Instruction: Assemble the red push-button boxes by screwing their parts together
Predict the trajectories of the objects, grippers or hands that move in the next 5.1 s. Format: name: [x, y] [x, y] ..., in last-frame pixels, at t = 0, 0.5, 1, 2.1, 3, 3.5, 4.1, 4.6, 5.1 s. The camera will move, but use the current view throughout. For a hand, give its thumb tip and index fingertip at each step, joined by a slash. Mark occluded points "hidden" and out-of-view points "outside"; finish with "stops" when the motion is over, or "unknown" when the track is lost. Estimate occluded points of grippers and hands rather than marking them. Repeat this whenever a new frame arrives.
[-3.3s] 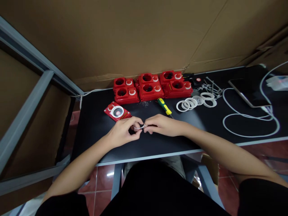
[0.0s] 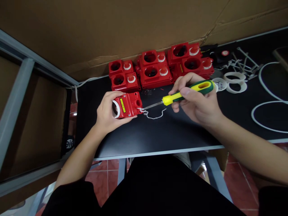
green and yellow screwdriver: [180, 96] [179, 96] [177, 98] [174, 89] [173, 93] [176, 92] [174, 88] [174, 92] [175, 91]
left hand: [137, 120]/[121, 97] [137, 120]/[119, 97] [137, 116]/[120, 96] [135, 112]/[119, 92] [135, 112]/[118, 92] [137, 115]/[121, 93] stops
right hand: [177, 89]/[180, 92] [173, 93]/[178, 94] [183, 92]/[178, 95] [192, 82]/[189, 87] [189, 80]/[173, 85] [186, 86]/[176, 71] [185, 92]/[181, 73] [195, 84]/[177, 80] [190, 87]/[180, 73]

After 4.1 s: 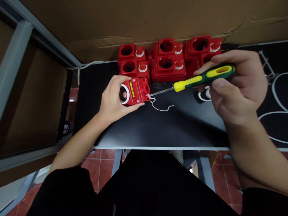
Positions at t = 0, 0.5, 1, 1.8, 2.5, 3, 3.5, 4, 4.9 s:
green and yellow screwdriver: [192, 82] [191, 87] [191, 86] [191, 85] [190, 84] [189, 88] [189, 84] [190, 81] [188, 86]
right hand: [209, 86]/[208, 64] [229, 76]/[199, 73] [216, 82]/[203, 65] unknown

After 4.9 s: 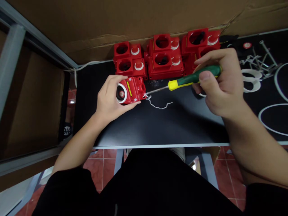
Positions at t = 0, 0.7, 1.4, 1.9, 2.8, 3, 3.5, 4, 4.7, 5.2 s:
red push-button box with white ring: [130, 91] [131, 91] [131, 91] [131, 91] [131, 90] [131, 90] [131, 90] [131, 90] [128, 96] [129, 98]
green and yellow screwdriver: [184, 82] [184, 82] [185, 80] [182, 83] [184, 80] [186, 79] [185, 80] [186, 80] [187, 81] [177, 90]
left hand: [140, 103]/[129, 79] [142, 104]/[129, 80] [141, 104]/[129, 80] [141, 105]/[130, 80] [141, 105]/[129, 79] [141, 104]/[130, 79] [142, 105]/[129, 79] [141, 102]/[128, 78] [138, 104]/[135, 89] [140, 104]/[135, 102]
right hand: [197, 78]/[192, 63] [192, 79]/[184, 67] [181, 88]/[185, 66] [191, 69]/[182, 73] [187, 76]/[195, 74] [197, 71]/[193, 68] [187, 77]/[183, 71] [183, 76]/[186, 74] [185, 75]/[190, 75] [176, 84]/[178, 84]

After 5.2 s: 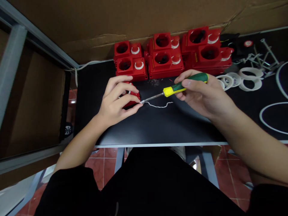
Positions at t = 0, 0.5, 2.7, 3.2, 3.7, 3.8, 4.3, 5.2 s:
red push-button box with white ring: [129, 97] [129, 97] [129, 97] [128, 95] [125, 93] [125, 93] [125, 94] [123, 96]
green and yellow screwdriver: [177, 88] [182, 87] hidden [169, 109] outside outside outside outside
white twist-tie wire: [157, 107] [155, 106] [158, 107] [151, 105] outside outside outside hidden
left hand: [140, 103]/[135, 101] [137, 101]/[134, 101] [143, 104]/[144, 106] [129, 95]/[133, 87] [122, 91]/[125, 82] [121, 90]/[124, 82] [120, 87]/[123, 82] [111, 86]/[109, 74]
right hand: [176, 83]/[177, 83] [179, 78]/[183, 81] unknown

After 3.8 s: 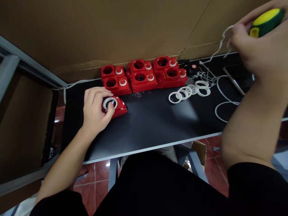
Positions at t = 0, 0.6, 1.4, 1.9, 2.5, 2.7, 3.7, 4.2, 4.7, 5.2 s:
red push-button box with white ring: [114, 106] [114, 108] [112, 109] [114, 109] [128, 113] [130, 114] stops
green and yellow screwdriver: [260, 29] [245, 47] [242, 46] [233, 58] [176, 77] [160, 75] [146, 83] [145, 80] [144, 91] [140, 85]
white twist-tie wire: [220, 47] [218, 54] hidden hidden hidden hidden hidden hidden hidden hidden
left hand: [110, 104]/[112, 97] [109, 102]/[111, 97] [101, 102]/[99, 92] [110, 120]/[109, 106] [132, 121]/[127, 108] [133, 122]/[131, 107] stops
right hand: [234, 31]/[225, 33] [231, 50]/[231, 43] [229, 49]/[224, 41] [237, 44]/[224, 49] [177, 52]/[169, 74] [156, 12]/[153, 68] [132, 50]/[142, 79] [139, 39]/[142, 74] [130, 48]/[136, 93] [118, 91]/[137, 78]

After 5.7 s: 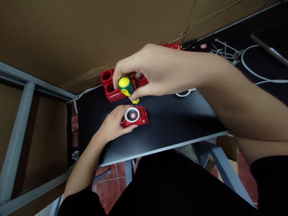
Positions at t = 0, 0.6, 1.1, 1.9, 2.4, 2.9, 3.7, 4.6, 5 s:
right hand: [129, 98]/[126, 94] [102, 82]/[146, 75] [108, 86]/[146, 76] [123, 90]/[132, 92] [119, 92]/[129, 87] [117, 87]/[122, 81] [135, 94]/[116, 97] [122, 94]/[136, 89] [136, 91]/[141, 90]

